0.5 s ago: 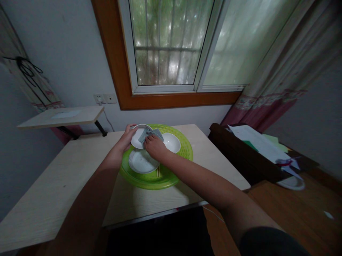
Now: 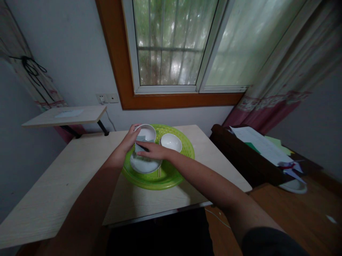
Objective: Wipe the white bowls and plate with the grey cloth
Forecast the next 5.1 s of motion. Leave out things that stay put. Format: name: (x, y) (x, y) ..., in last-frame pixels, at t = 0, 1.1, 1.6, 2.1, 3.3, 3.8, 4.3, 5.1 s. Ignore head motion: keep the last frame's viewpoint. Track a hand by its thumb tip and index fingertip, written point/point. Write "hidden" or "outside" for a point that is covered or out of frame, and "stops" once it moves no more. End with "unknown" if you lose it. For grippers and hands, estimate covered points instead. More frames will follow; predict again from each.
grey cloth: (140, 144) (142, 142) (152, 131) (151, 129) (153, 133) (147, 140) (153, 134) (145, 142)
right hand: (137, 154)/(136, 142) (141, 154)/(138, 144) (149, 143)/(148, 143) (148, 143)/(146, 140) (147, 152)/(145, 141) (140, 156)/(138, 142) (148, 151)/(144, 141) (140, 156)/(144, 141)

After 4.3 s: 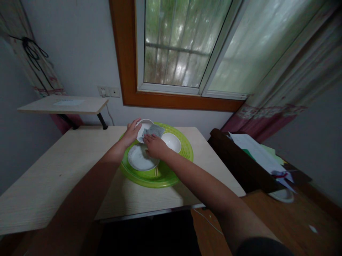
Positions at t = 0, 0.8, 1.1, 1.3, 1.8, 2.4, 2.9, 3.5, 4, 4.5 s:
grey cloth: (153, 132) (145, 139) (141, 143) (142, 141) (146, 136) (142, 141) (151, 134) (145, 139) (151, 135) (144, 139)
right hand: (147, 149)/(143, 138) (138, 152)/(144, 138) (139, 154)/(138, 137) (139, 152)/(138, 136) (144, 147)/(144, 135) (136, 150)/(137, 137) (140, 151)/(146, 137) (139, 147)/(140, 140) (146, 151)/(147, 136) (144, 146)/(140, 139)

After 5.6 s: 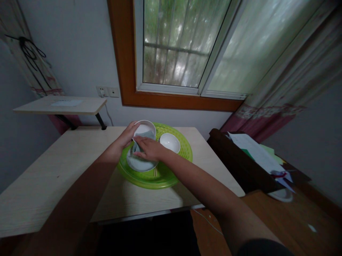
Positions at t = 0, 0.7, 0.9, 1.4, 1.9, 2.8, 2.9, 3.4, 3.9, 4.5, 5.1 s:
grey cloth: (141, 142) (144, 140) (140, 143) (143, 139) (141, 144) (148, 137) (147, 137) (138, 142) (146, 136) (139, 143) (147, 137)
right hand: (134, 155)/(134, 138) (137, 152)/(142, 139) (140, 156)/(138, 139) (142, 149)/(143, 132) (139, 154)/(140, 143) (144, 146)/(145, 135) (144, 146)/(145, 135) (137, 150)/(135, 138) (146, 143)/(143, 140) (135, 152)/(137, 142) (147, 142)/(146, 135)

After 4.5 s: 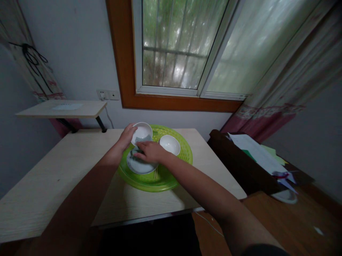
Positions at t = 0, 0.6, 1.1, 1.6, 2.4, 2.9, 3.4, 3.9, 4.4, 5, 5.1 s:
grey cloth: (139, 145) (147, 139) (147, 140) (150, 132) (141, 143) (143, 144) (138, 146) (146, 139) (140, 146) stops
right hand: (136, 155)/(137, 144) (148, 144)/(146, 138) (148, 148)/(146, 146) (149, 145)/(148, 144) (135, 157)/(138, 138) (137, 155)/(146, 144) (136, 157)/(135, 136) (147, 146)/(145, 141) (139, 156)/(136, 141) (135, 159)/(136, 137) (135, 158)/(135, 138)

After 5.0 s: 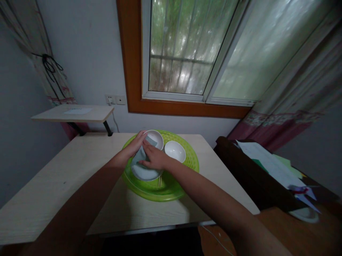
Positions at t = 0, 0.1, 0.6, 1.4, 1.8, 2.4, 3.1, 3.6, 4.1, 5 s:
small white bowl: (153, 141) (152, 140) (150, 139) (150, 139) (146, 142) (148, 139) stops
grey cloth: (144, 149) (143, 150) (145, 151) (148, 149) (153, 143) (149, 146) (151, 145) (145, 150) (151, 145) (149, 146)
right hand: (139, 164)/(140, 142) (140, 164)/(140, 143) (144, 160)/(144, 151) (149, 153)/(146, 147) (152, 154)/(151, 153) (147, 159)/(143, 149) (152, 153)/(149, 147) (145, 162)/(141, 147) (152, 154)/(149, 148) (149, 157)/(145, 149)

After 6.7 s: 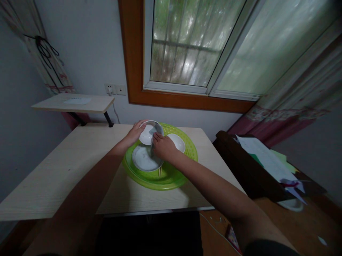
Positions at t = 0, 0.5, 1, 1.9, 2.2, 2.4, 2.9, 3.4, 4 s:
grey cloth: (156, 133) (150, 136) (147, 139) (152, 133) (146, 142) (143, 144) (154, 133) (144, 145) (151, 139)
right hand: (154, 145)/(153, 139) (142, 154)/(141, 138) (149, 151)/(143, 140) (143, 149)/(147, 137) (138, 154)/(140, 140) (137, 153)/(137, 136) (150, 149)/(151, 139) (140, 153)/(139, 138) (145, 154)/(144, 142)

